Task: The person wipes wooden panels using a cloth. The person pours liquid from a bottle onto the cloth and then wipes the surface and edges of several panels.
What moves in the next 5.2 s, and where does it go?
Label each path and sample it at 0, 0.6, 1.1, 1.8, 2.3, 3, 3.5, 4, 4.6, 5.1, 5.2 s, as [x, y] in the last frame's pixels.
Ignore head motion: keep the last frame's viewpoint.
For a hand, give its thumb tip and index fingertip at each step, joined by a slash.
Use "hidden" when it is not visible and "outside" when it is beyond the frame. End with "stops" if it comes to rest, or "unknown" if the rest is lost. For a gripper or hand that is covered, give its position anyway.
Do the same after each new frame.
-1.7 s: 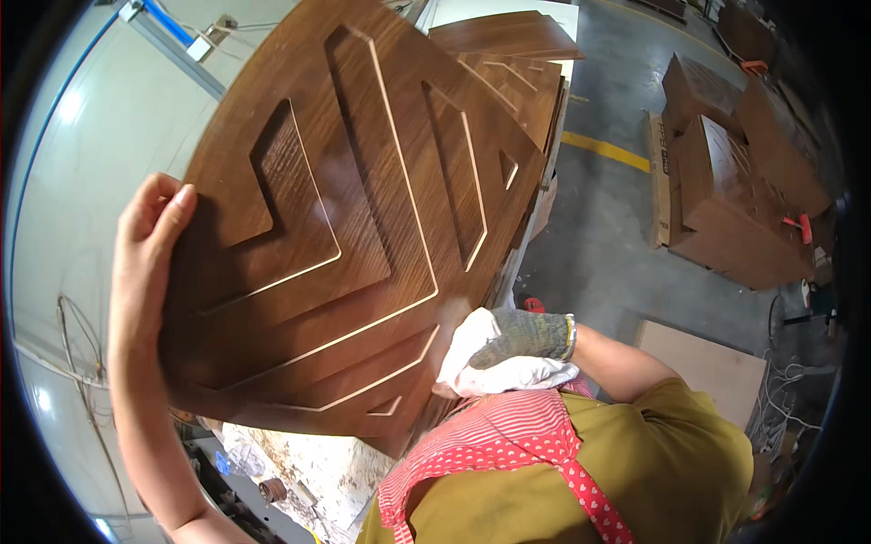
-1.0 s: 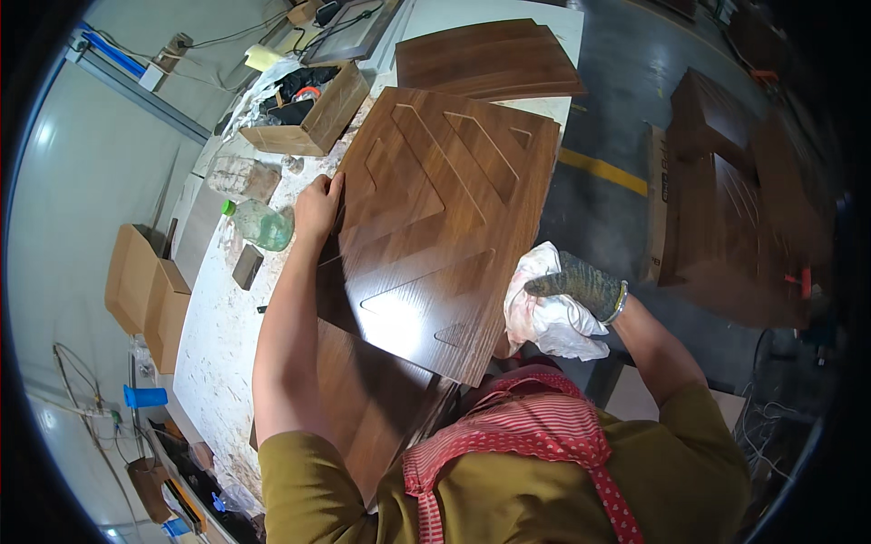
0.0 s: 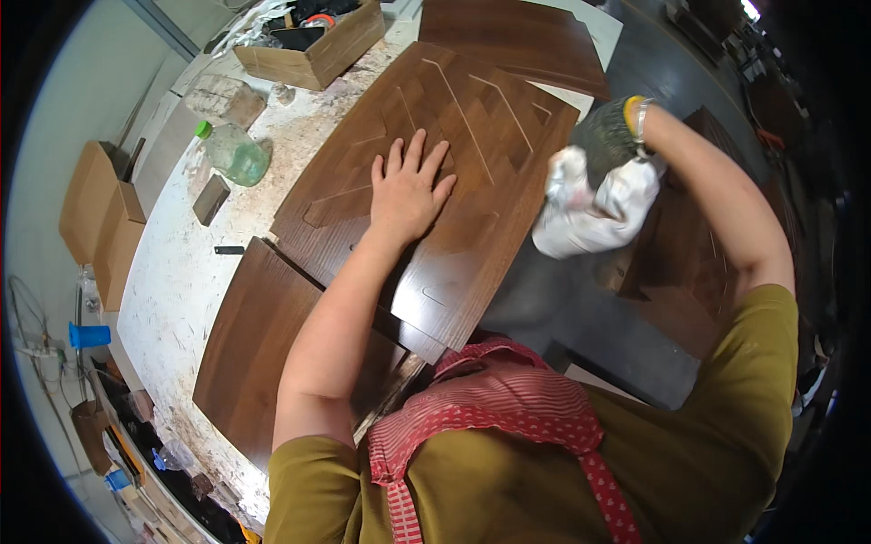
stained white cloth: [592, 211] [548, 177] [533, 184] [405, 140] [417, 154] [526, 360] [311, 323] [276, 355] [274, 426] [295, 455] [253, 414]
left hand: [450, 179]/[441, 141] [441, 176]/[422, 138] [442, 178]/[417, 141] [341, 174]/[316, 156] [336, 170]/[312, 153] [218, 208]/[234, 200] [230, 415]/[214, 408] [233, 426]/[225, 413] [236, 428]/[228, 420] [311, 457]/[283, 449] [303, 459]/[276, 451]
right hand: [582, 169]/[586, 150] [489, 133]/[487, 124] [479, 129]/[473, 111] [366, 150]/[351, 140] [432, 176]/[401, 163] [523, 377]/[522, 366] [265, 281]/[263, 247] [236, 334]/[232, 327] [246, 421]/[233, 416] [243, 421]/[243, 440] [244, 427]/[226, 414]

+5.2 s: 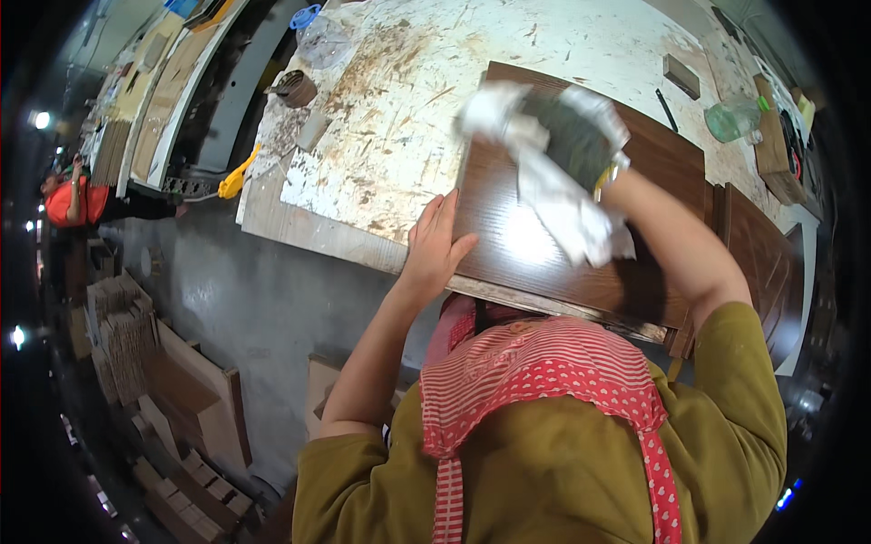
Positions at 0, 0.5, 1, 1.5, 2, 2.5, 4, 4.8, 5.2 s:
stained white cloth: [551, 170] [551, 202] [633, 218] [676, 159] [652, 185] [558, 236] [681, 254] [665, 461] [656, 415]
left hand: [468, 238]/[456, 196] [396, 176]/[415, 160] [451, 91]/[445, 88] [483, 96]/[476, 73] [479, 98]/[473, 76] [483, 93]/[483, 69] [682, 125]/[675, 133] [690, 433]/[695, 427] [725, 459]/[718, 449]
right hand: [526, 159]/[508, 121] [534, 171]/[517, 140] [657, 187]/[655, 153] [649, 130]/[654, 118] [625, 198]/[639, 170] [535, 250]/[540, 237] [665, 256]/[669, 232] [678, 496]/[687, 496] [609, 426]/[618, 414]

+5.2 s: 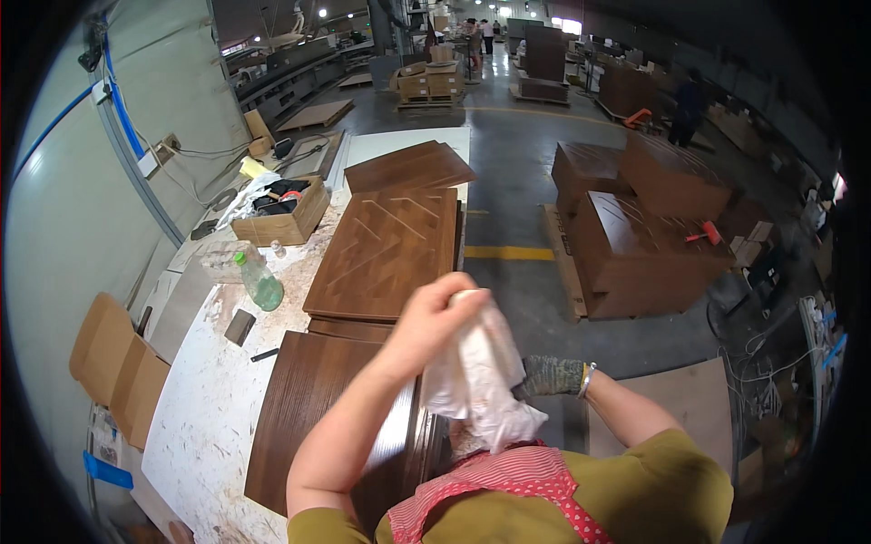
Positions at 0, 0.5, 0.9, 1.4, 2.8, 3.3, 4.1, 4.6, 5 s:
stained white cloth: [476, 374] [371, 359] [376, 369] [377, 379] [360, 402] [375, 363] [362, 376] [363, 390] [358, 389]
clear plastic bottle with green cap: [259, 282] [259, 282] [259, 282] [259, 282] [261, 286] [263, 364] [303, 396] [319, 397] [322, 394]
left hand: [482, 299]/[479, 308] [366, 358]/[374, 342] [287, 326]/[319, 310] [315, 396]/[333, 383] [265, 293]/[255, 292] [269, 387]/[257, 372] [305, 431]/[289, 406] [314, 433]/[306, 407] [309, 418]/[312, 403]
right hand: [511, 394]/[508, 378] [346, 308]/[331, 315] [426, 348]/[414, 344] [376, 319]/[357, 329] [385, 405]/[371, 402] [385, 350]/[368, 346] [369, 377]/[364, 355] [372, 399]/[362, 348] [369, 389]/[358, 362]

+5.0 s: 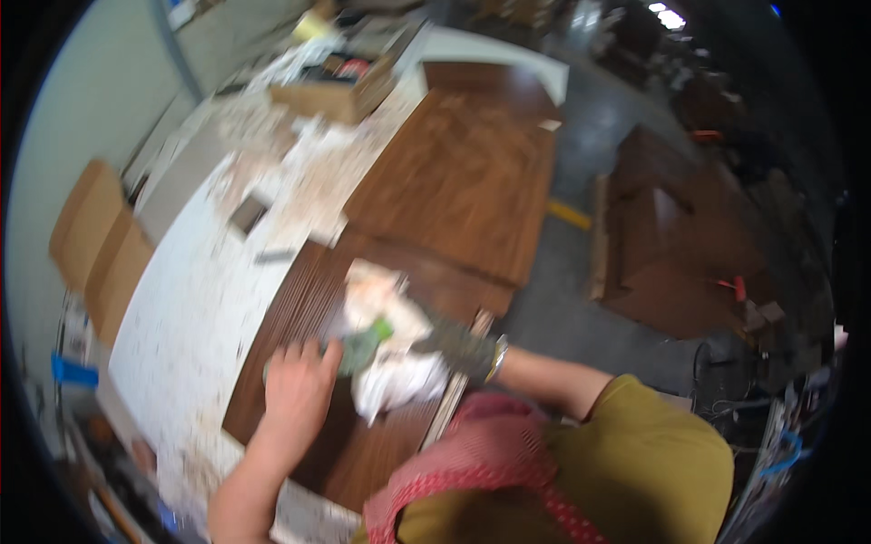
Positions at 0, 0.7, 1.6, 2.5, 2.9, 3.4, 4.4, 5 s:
stained white cloth: [388, 343] [383, 349] [387, 358] [375, 354] [400, 314] [271, 457] [291, 460] [309, 235]
clear plastic bottle with green cap: [351, 354] [317, 380] [338, 375] [283, 190] [299, 174] stops
left hand: [319, 369]/[327, 352] [299, 389]/[310, 365] [318, 394]/[315, 370] [285, 202]/[267, 192] [202, 345]/[199, 334] [226, 404]/[235, 397] [228, 407]/[234, 402] [255, 357]/[249, 354]
right hand: [407, 351]/[391, 304] [414, 350]/[380, 303] [407, 355]/[383, 308] [420, 344]/[399, 329] [424, 288]/[407, 273] [308, 460]/[282, 450] [317, 465]/[301, 459] [315, 276]/[304, 266]

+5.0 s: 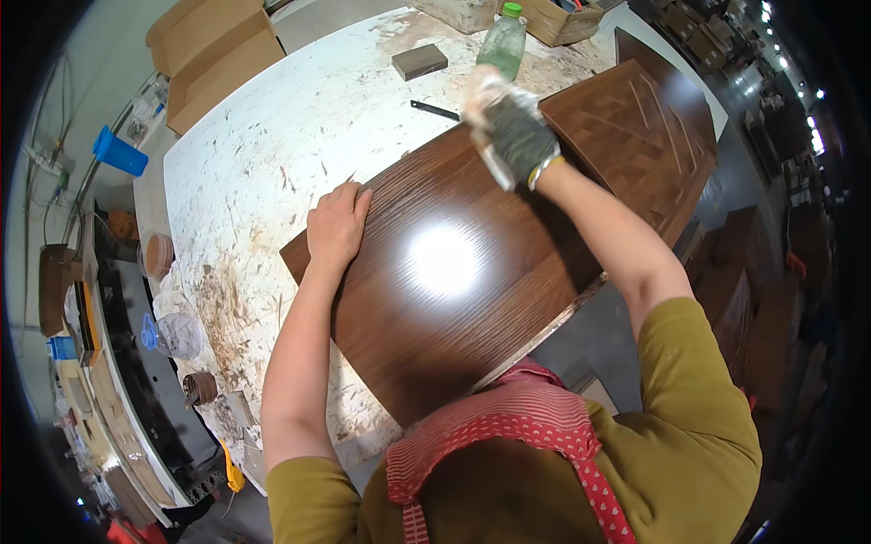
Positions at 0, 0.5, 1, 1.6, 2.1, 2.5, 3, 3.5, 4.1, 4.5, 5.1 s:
stained white cloth: [493, 112] [494, 107] [357, 246] [548, 164] [528, 187] [527, 159] [469, 171] [397, 229] [508, 317] [550, 257] [536, 265]
left hand: [365, 197]/[356, 193] [368, 197]/[357, 192] [318, 191]/[330, 184] [358, 185]/[358, 192] [354, 186]/[354, 193] [361, 178]/[360, 185] [348, 177]/[355, 183] [319, 215]/[320, 214] [464, 277]/[464, 253] [517, 212]/[499, 174] [485, 380]/[511, 367]
right hand: [477, 151]/[470, 136] [491, 138]/[487, 119] [372, 233]/[358, 210] [540, 191]/[530, 169] [532, 229]/[523, 210] [520, 181]/[513, 156] [478, 200]/[471, 192] [411, 268]/[405, 249] [536, 295]/[518, 279] [614, 253]/[601, 201] [573, 209]/[561, 191]

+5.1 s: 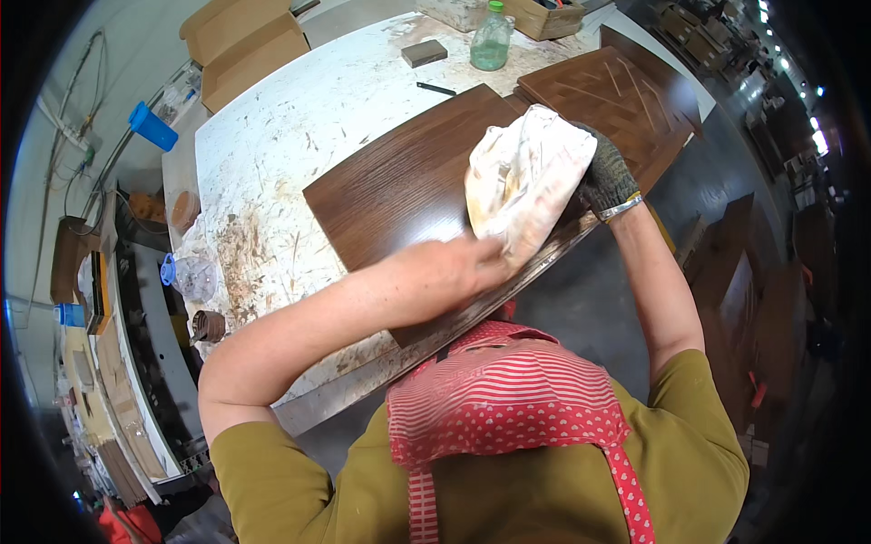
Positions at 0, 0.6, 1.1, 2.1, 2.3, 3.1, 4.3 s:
stained white cloth: [524, 180] [541, 209] [544, 224] [421, 250] [514, 122] [576, 169] [559, 198]
clear plastic bottle with green cap: [491, 39] [491, 39] [491, 39] [491, 39] [491, 39] [491, 39] [492, 116]
left hand: [481, 268]/[504, 254] [467, 161]/[476, 166] [517, 176]/[537, 179] [363, 181]/[347, 161] [366, 177]/[348, 156] [355, 182]/[343, 162] [496, 108]/[490, 83]
right hand: [557, 148]/[547, 135] [588, 172]/[571, 150] [614, 232]/[601, 202] [475, 242]/[449, 220] [505, 154]/[496, 136] [572, 188]/[575, 176] [574, 180]/[544, 178]

